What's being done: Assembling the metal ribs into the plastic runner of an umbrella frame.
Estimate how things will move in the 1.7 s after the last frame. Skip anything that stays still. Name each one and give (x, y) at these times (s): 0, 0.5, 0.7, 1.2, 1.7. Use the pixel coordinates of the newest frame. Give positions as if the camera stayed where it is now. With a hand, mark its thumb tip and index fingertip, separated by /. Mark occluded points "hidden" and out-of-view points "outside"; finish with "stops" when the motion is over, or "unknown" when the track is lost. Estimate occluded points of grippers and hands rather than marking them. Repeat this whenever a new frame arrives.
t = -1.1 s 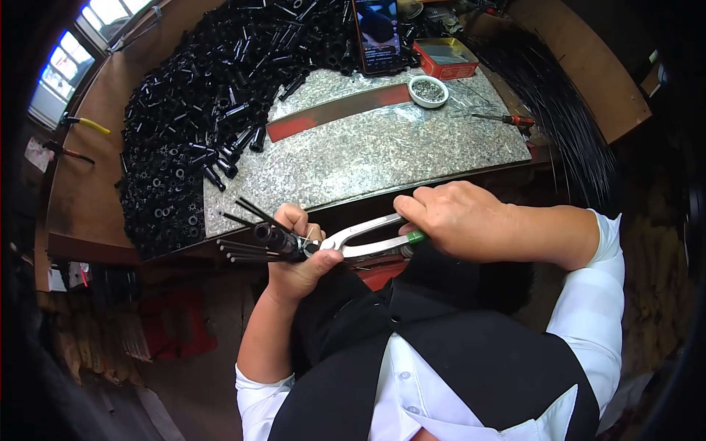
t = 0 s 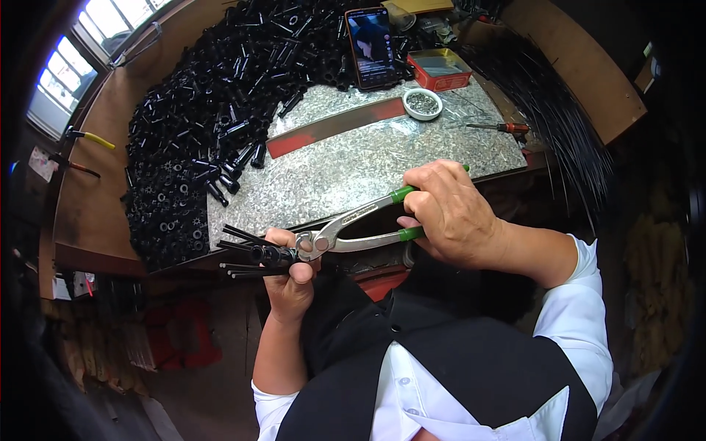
green-handled metal pincers: (375, 222) (380, 222) (381, 231) (388, 211) (391, 215)
black umbrella runner with ribs: (268, 255) (265, 248) (267, 258) (273, 251) (277, 240)
left hand: (302, 274)/(296, 248) (303, 267)/(299, 244) (300, 278)/(302, 252) (320, 279)/(300, 251) (332, 261)/(310, 245)
right hand: (407, 218)/(413, 204) (413, 222)/(429, 212) (416, 228)/(431, 215) (420, 193)/(430, 192) (431, 203)/(431, 200)

